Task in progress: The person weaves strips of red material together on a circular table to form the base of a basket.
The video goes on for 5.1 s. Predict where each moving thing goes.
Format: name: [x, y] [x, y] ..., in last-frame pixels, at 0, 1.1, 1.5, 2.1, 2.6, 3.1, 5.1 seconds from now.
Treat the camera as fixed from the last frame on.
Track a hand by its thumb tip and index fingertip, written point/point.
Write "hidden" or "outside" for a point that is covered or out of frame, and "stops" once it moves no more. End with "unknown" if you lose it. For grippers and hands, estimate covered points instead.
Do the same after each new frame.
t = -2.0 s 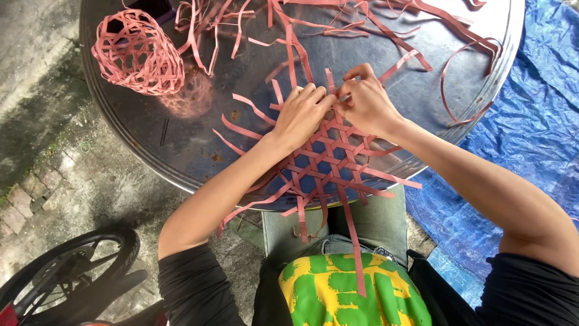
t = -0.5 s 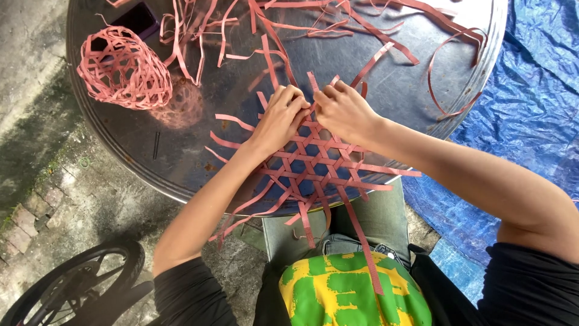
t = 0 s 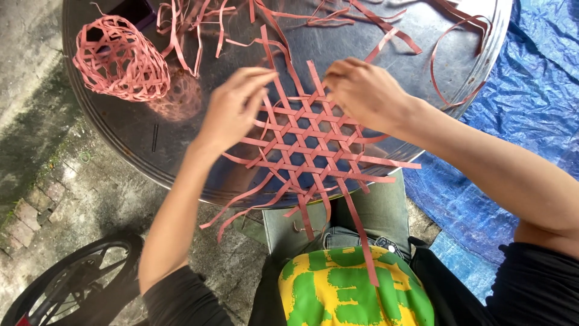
left hand: [264, 93]/[277, 74] [292, 135]/[296, 98] [293, 137]/[300, 87] [298, 134]/[302, 98] [304, 140]/[305, 95] [303, 138]/[305, 98] [294, 193]/[287, 161]
right hand: [339, 93]/[331, 90] [324, 118]/[324, 106] [332, 112]/[324, 104] [333, 106]/[328, 100] [339, 110]/[333, 97] [336, 106]/[336, 95] unknown

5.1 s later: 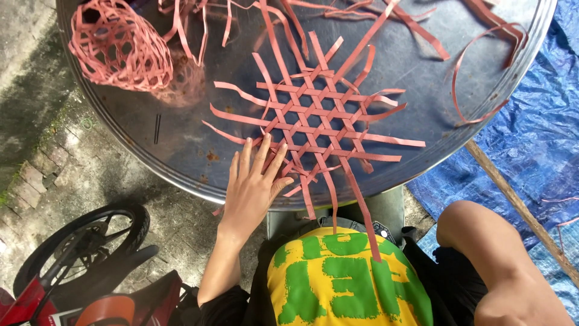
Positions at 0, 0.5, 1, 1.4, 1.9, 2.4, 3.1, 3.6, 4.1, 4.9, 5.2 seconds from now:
flat woven red strip lattice: [314, 120] [308, 110] [308, 110] [308, 110] [298, 107] [302, 106] [300, 111] [300, 97] [309, 98] [321, 104] [311, 105]
left hand: [294, 180]/[288, 145] [282, 178]/[274, 144] [278, 182]/[281, 159] [270, 192]/[273, 174] [261, 187]/[270, 168] [297, 204]/[311, 183] [317, 182]/[313, 163] [311, 163]/[304, 162] [313, 169]/[311, 166] [337, 195]/[329, 131] [331, 214]/[326, 145]

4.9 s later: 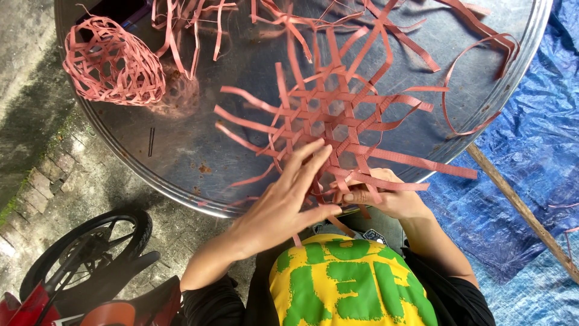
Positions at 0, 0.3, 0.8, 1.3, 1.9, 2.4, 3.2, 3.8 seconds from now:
flat woven red strip lattice: [324, 118] [314, 119] [304, 128] [299, 135] [298, 124] [268, 115] [267, 118] [249, 87]
left hand: [340, 210]/[332, 146] [334, 229]/[328, 161] [320, 245]/[315, 180] [321, 238]/[307, 173] [286, 220]/[276, 167] [226, 208]/[208, 175] [243, 208]/[227, 170] [269, 203]/[255, 180]
right hand: [338, 203]/[338, 198] [348, 202]/[339, 199] [355, 212]/[336, 210] [324, 220]/[314, 216] [301, 225]/[290, 192] [313, 228]/[294, 198] [305, 196]/[294, 195] [329, 182]/[323, 171]

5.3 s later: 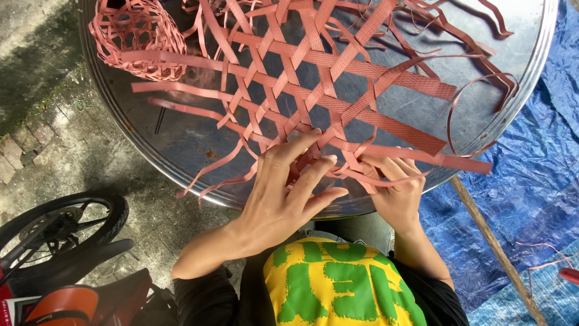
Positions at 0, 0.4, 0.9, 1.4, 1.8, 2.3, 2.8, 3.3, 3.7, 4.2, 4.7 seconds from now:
flat woven red strip lattice: [294, 77] [297, 78] [329, 80] [280, 73] [288, 103] [324, 112] [336, 120] [335, 121] [332, 122] stops
left hand: [346, 188]/[331, 161] [375, 190]/[351, 173] [335, 124]/[334, 97] [296, 142]/[265, 118] [308, 164]/[308, 148] [331, 209]/[350, 184] [339, 176]/[352, 158] [342, 176]/[347, 158] stops
right hand: [358, 168]/[361, 161] [363, 174]/[377, 143] [443, 132]/[454, 120] [340, 157]/[340, 151] [335, 146]/[329, 148] [369, 139]/[365, 131] [386, 141]/[383, 145] [379, 155]/[373, 153] [376, 166]/[371, 165] [371, 168]/[366, 165] [379, 167]/[371, 161]

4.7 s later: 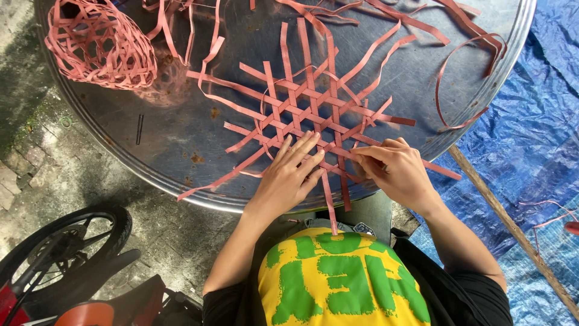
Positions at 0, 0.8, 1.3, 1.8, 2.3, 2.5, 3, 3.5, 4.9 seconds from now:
right hand: [360, 156]/[352, 151] [356, 158]/[346, 152] [362, 158]/[352, 152] [357, 159]/[347, 152] [341, 164]/[345, 154] [340, 165]/[340, 161] [346, 164]/[347, 163] [341, 158]/[339, 156] [349, 167]/[352, 151]

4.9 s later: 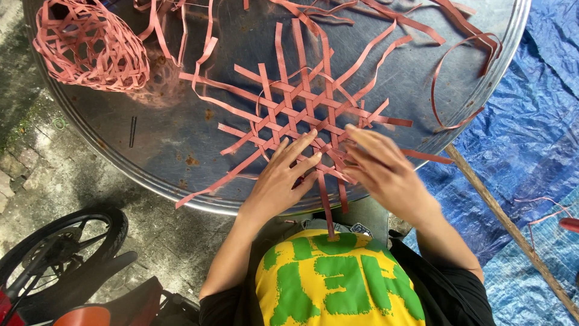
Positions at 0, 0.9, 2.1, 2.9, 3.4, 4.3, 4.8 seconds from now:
flat woven red strip lattice: [302, 120] [302, 119] [306, 118] [307, 118] [311, 119] [314, 123] [314, 123]
left hand: [317, 174]/[324, 156] [320, 174]/[326, 156] [321, 168]/[325, 153] [322, 167]/[322, 149] [311, 124]/[299, 113] [294, 117]/[288, 120] [289, 113]/[285, 116]
right hand: [344, 164]/[346, 148] [350, 156]/[360, 154] [316, 127]/[313, 126] [298, 117]/[304, 111] [340, 155]/[353, 151] [344, 156]/[358, 146] [338, 152]/[355, 142]

